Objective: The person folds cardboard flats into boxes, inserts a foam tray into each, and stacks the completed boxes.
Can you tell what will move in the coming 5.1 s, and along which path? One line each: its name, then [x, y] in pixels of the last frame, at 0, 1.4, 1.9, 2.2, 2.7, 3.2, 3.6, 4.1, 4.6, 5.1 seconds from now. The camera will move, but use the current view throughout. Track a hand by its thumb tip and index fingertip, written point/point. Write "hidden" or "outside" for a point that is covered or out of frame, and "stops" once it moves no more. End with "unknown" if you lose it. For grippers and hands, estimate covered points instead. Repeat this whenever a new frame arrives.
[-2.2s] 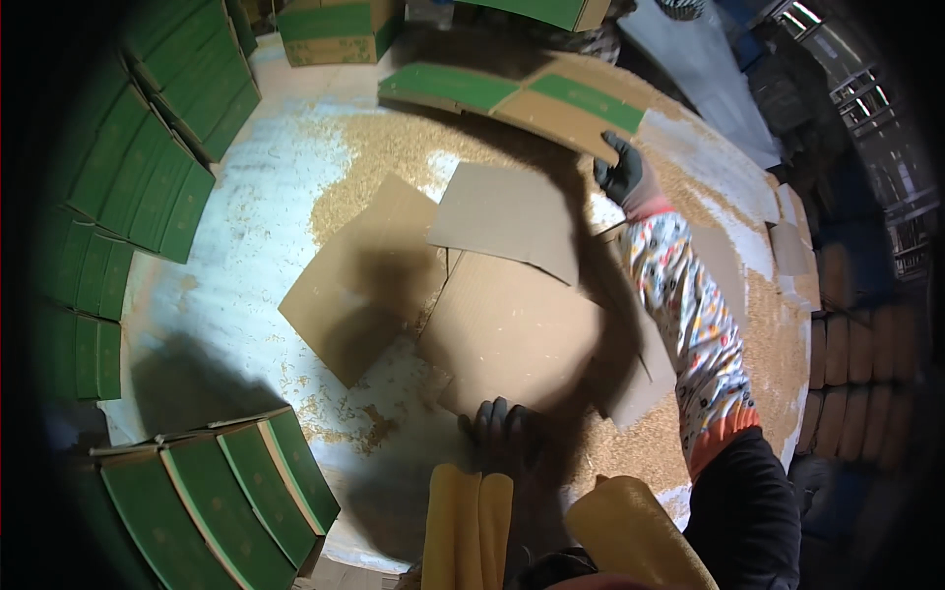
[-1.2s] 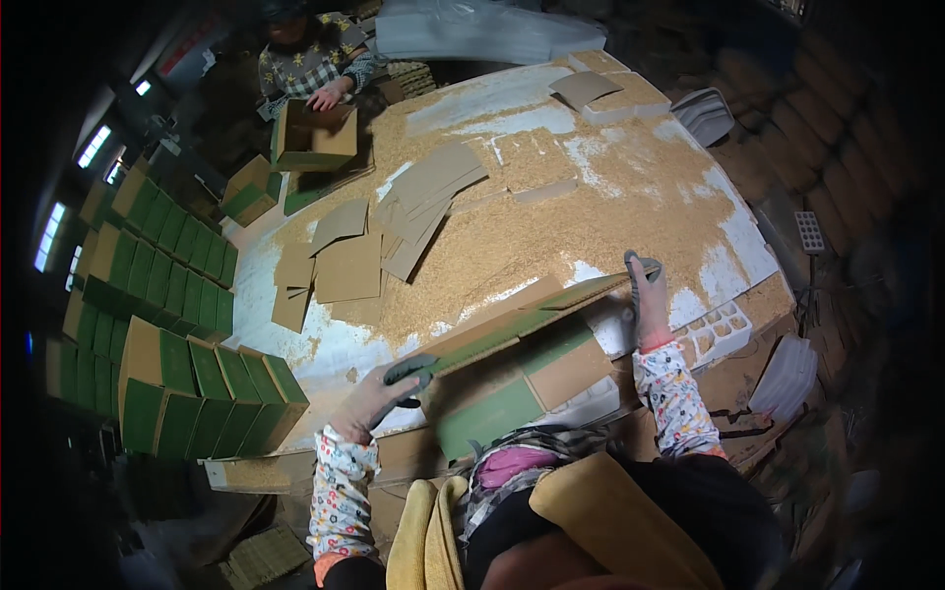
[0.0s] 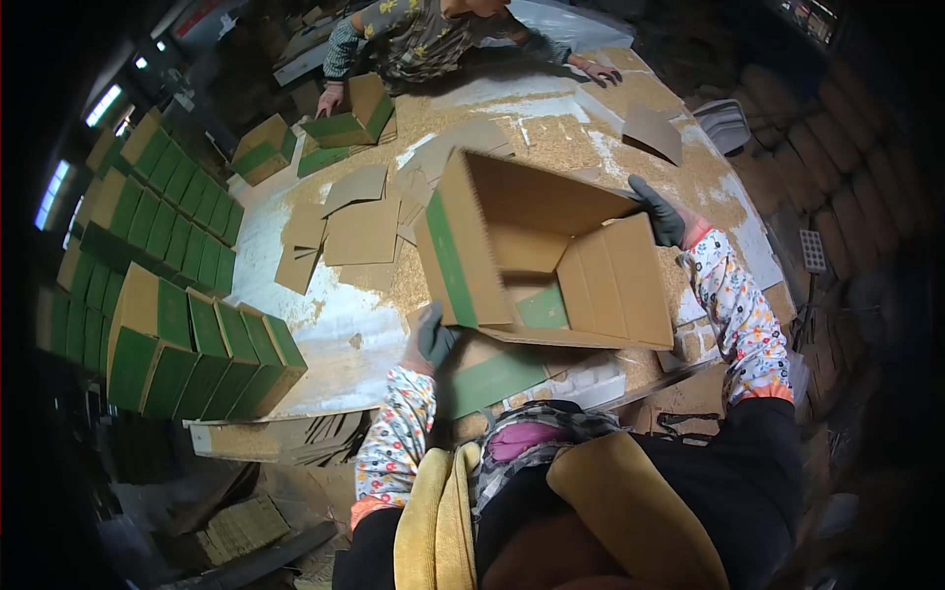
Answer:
green and brown cardboard box: [543, 258] [535, 280] [500, 316] [507, 318] [507, 313] [509, 286] [505, 352] [508, 336] [511, 319] [514, 303]
foam tray filled with husks: [562, 152] [562, 152] [562, 152] [559, 159] [579, 166] [561, 222] [530, 274] [540, 262] [549, 267] [514, 305]
left hand: [453, 323]/[455, 309] [462, 332]/[450, 312] [432, 290]/[429, 258] [447, 297]/[443, 265] [448, 288]/[445, 258] [460, 231]/[466, 229] [476, 262]/[476, 251] [481, 260]/[483, 244] [484, 260]/[474, 243] [423, 256]/[412, 245]
right hand: [626, 201]/[599, 196] [636, 247]/[603, 244] [563, 239]/[566, 260] [538, 183]/[534, 189] [619, 187]/[611, 191] [636, 241]/[624, 213] [606, 266]/[600, 259] [623, 262]/[623, 245] [624, 274]/[632, 251] [568, 300]/[579, 276]

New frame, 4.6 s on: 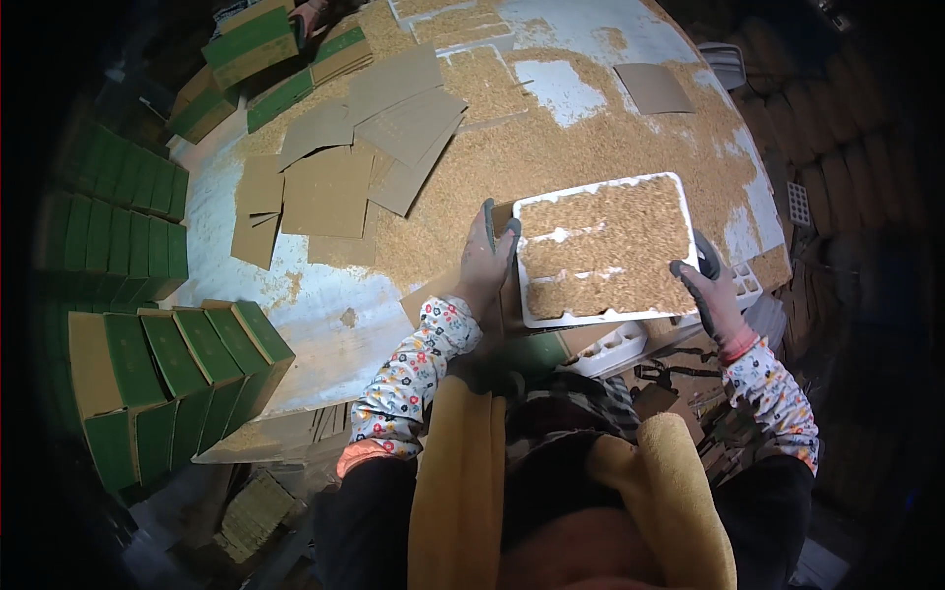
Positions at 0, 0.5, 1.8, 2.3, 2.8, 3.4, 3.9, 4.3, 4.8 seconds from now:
green and brown cardboard box: [552, 305] [555, 285] [559, 274] [112, 281] [91, 397] stops
green and brown cardboard box: [495, 336] [495, 336] [495, 336] [495, 336] [495, 336] [508, 298] [534, 274] [533, 249] [544, 263]
foam tray filled with husks: [605, 251] [549, 283] hidden hidden hidden hidden hidden hidden hidden
left hand: [512, 231]/[494, 206] [419, 216]/[402, 203] [526, 286]/[478, 286] [130, 471]/[127, 495] [143, 484]/[147, 475] [456, 373]/[411, 373] [410, 397]/[373, 361] [404, 294]/[385, 272] [535, 336]/[507, 324]
right hand: [686, 265]/[689, 233] [612, 279]/[623, 251] [595, 249]/[591, 238] [227, 218]/[202, 206] [206, 414]/[185, 374] [616, 303]/[626, 289] [704, 267]/[694, 238] [676, 232]/[683, 207] [597, 214]/[613, 189]

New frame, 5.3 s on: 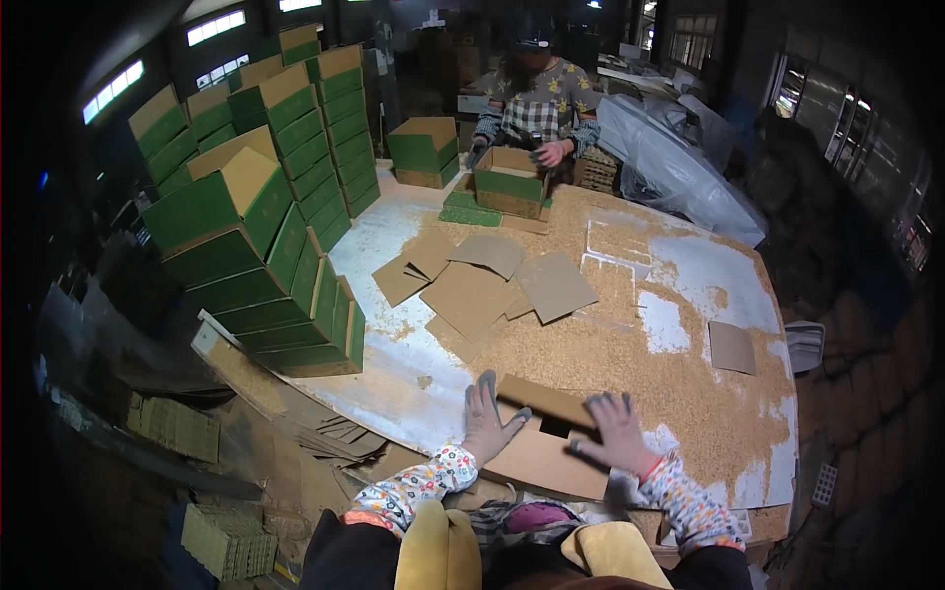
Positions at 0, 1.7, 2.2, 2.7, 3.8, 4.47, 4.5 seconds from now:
green and brown cardboard box: [549, 440] [531, 404] [553, 405] [573, 423] [546, 418] [565, 408] [565, 408]
foam tray filled with husks: [608, 291] [614, 303] [631, 374] [581, 394] [542, 422] hidden hidden
square cardboard sheet: [731, 347] [731, 347] [731, 347] [731, 347] [699, 353] [562, 409] [561, 409]
left hand: [531, 421]/[486, 376] [480, 382]/[488, 365] [529, 340]/[534, 346] [536, 343]/[557, 360] [496, 359]/[490, 359] [539, 430]/[546, 413] [538, 419]/[549, 400]
right hand: [578, 454]/[593, 415] [638, 325]/[639, 326] [676, 399]/[677, 383] [623, 412]/[639, 389] [688, 376]/[689, 377] [572, 427]/[577, 408] [588, 416]/[588, 401]

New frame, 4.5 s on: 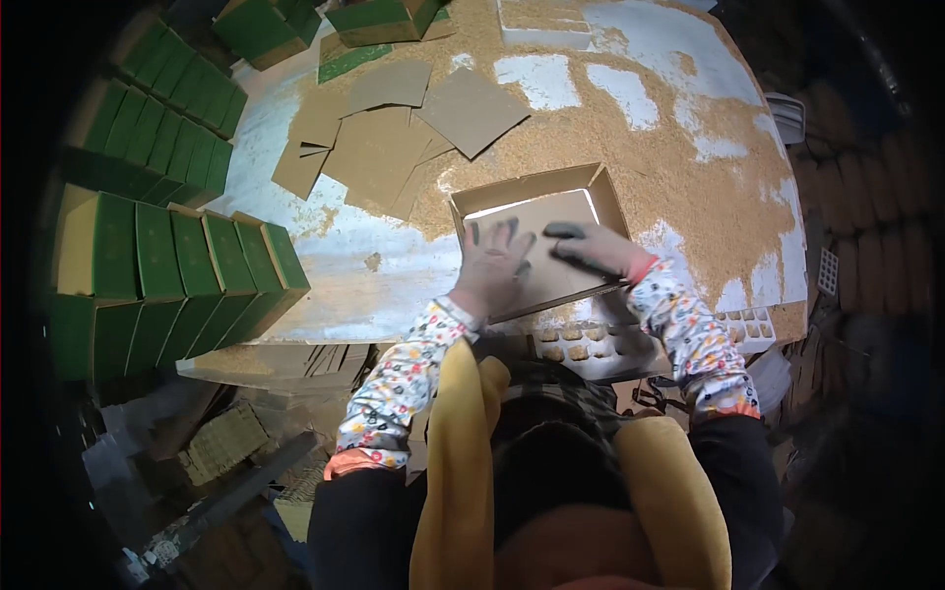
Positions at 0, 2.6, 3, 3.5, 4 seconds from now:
bunch of cardboard sheets: [384, 143] [384, 143] [412, 148] [413, 170] [418, 164]
left hand: [512, 266]/[516, 239] [190, 239]/[173, 266] [241, 223]/[229, 235] [347, 146]/[330, 149] [374, 158]/[372, 152]
right hand: [570, 246]/[564, 223] [158, 223]/[141, 211] [443, 146]/[467, 129] [500, 122]/[544, 102] [455, 131]/[465, 138]

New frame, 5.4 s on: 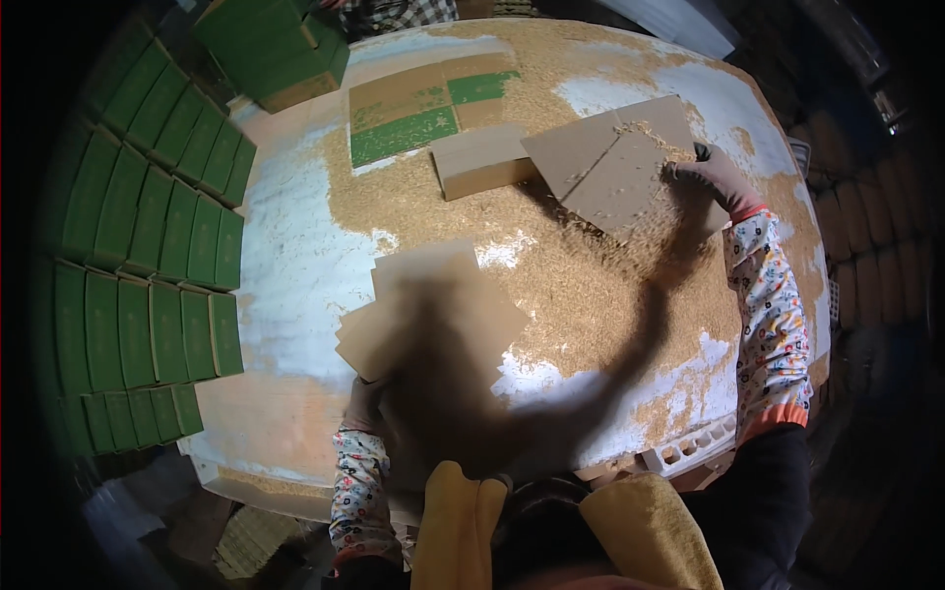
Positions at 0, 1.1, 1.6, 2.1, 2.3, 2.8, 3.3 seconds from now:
bunch of cardboard sheets: [428, 324] [429, 390] [335, 548] [369, 493] [398, 521] stops
empty white foam tray: hidden hidden hidden [663, 479] [684, 454] [742, 466] [771, 392]
left hand: [395, 373]/[392, 356] [403, 385]/[399, 379] [298, 557]/[294, 547] [300, 491]/[288, 516] [418, 513]/[383, 515] [683, 479]/[689, 456] [744, 405]/[738, 382]
right hand: [670, 172]/[667, 159] [447, 377]/[425, 354] [315, 550]/[304, 533] [563, 503]/[564, 477] [675, 471]/[685, 445] [737, 474]/[740, 449] [768, 404]/[773, 352]

